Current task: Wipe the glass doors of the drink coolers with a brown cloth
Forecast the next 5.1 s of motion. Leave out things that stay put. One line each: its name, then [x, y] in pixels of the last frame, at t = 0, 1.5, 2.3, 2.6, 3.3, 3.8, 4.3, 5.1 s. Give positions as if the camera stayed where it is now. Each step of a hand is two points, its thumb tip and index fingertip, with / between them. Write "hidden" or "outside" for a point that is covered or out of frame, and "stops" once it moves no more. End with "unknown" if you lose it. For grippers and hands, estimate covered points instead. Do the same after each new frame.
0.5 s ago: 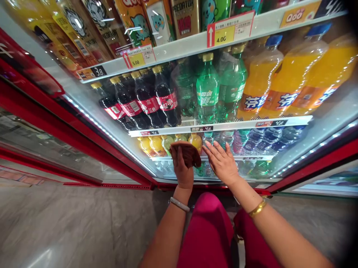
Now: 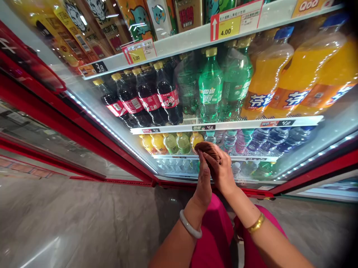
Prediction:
brown cloth: [208, 152] [269, 140] [296, 151] [321, 141] outside hidden hidden hidden
left hand: [204, 165]/[200, 151] [231, 155]/[226, 141] [264, 155]/[270, 139] [291, 159]/[302, 142] outside unknown
right hand: [208, 162]/[206, 152] [266, 150]/[267, 141] [295, 155]/[297, 148] [327, 142]/[350, 127] unknown

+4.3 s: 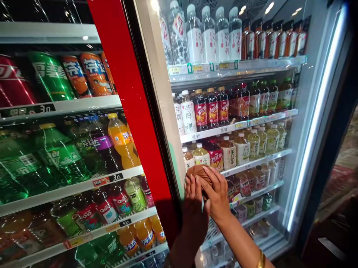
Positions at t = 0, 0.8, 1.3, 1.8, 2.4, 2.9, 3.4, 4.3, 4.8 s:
brown cloth: [201, 177] [215, 144] [234, 95] [230, 41] [223, 13] [225, 11] [223, 11] [236, 29] [265, 23]
left hand: [204, 202]/[197, 183] [208, 154]/[204, 143] [245, 109]/[225, 88] [238, 27]/[220, 8] [229, 2]/outside [242, 3]/outside [240, 3]/outside [246, 24]/outside [285, 10]/outside
right hand: [203, 187]/[197, 177] [215, 155]/[206, 149] [230, 113]/[230, 94] [222, 62]/[221, 36] [219, 28]/[215, 11] [217, 31]/[218, 9] [219, 23]/[220, 12] [231, 34]/[233, 25] [256, 28]/[252, 22]

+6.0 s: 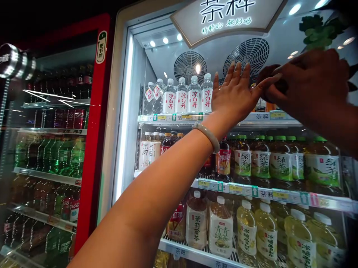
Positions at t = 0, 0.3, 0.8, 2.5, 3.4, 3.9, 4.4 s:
brown cloth: [274, 83] [274, 86] [298, 87] outside outside outside [328, 173]
left hand: [264, 79]/[251, 66] [272, 79]/[260, 64] [302, 82]/[282, 69] outside outside/[353, 143] outside/[335, 151] [310, 178]/[278, 140]
right hand: [263, 84]/[263, 77] [255, 94]/[260, 84] [282, 93]/[279, 88] outside unknown

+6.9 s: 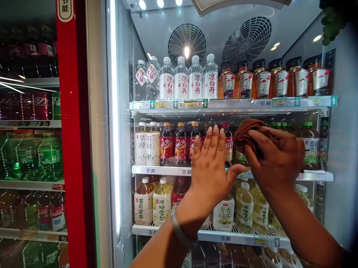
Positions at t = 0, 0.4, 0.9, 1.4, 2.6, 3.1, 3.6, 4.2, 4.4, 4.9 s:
brown cloth: [253, 137] [234, 139] [214, 140] [190, 141] [140, 214] [147, 221] [154, 226] [175, 217] [200, 219] [233, 218]
left hand: [248, 168]/[224, 131] [242, 172]/[216, 132] [209, 174]/[188, 136] [170, 172]/[155, 137] [130, 232]/[128, 202] [130, 238]/[129, 210] [136, 235]/[133, 209] [150, 226]/[144, 202] [171, 250]/[169, 217] [192, 236]/[187, 206]
right hand: [243, 147]/[247, 135] [226, 149]/[228, 138] [211, 151]/[211, 138] [184, 154]/[183, 141] [132, 225]/[127, 217] [141, 231]/[136, 225] [147, 236]/[141, 233] [170, 227]/[165, 225] [190, 228]/[188, 222] [220, 228]/[220, 222]

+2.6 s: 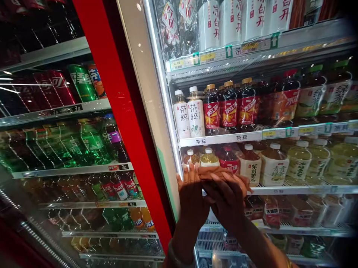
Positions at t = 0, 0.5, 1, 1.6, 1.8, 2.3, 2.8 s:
brown cloth: [215, 177] [223, 182] [231, 186] [252, 176] [282, 174] [322, 169] [352, 169]
left hand: [211, 193]/[199, 169] [213, 197]/[204, 176] [215, 194]/[207, 174] [226, 186]/[217, 167] [259, 202]/[249, 176] [281, 189]/[272, 164] [301, 190]/[294, 165]
right hand: [210, 187]/[205, 181] [219, 191]/[215, 187] [227, 194]/[221, 192] [248, 185]/[246, 183] [270, 183]/[270, 178] [303, 180]/[308, 174] [325, 178]/[335, 172]

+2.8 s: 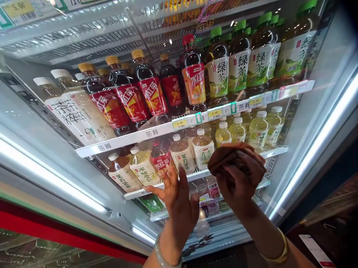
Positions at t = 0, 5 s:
left hand: [191, 190]/[180, 169] [293, 203]/[276, 185]

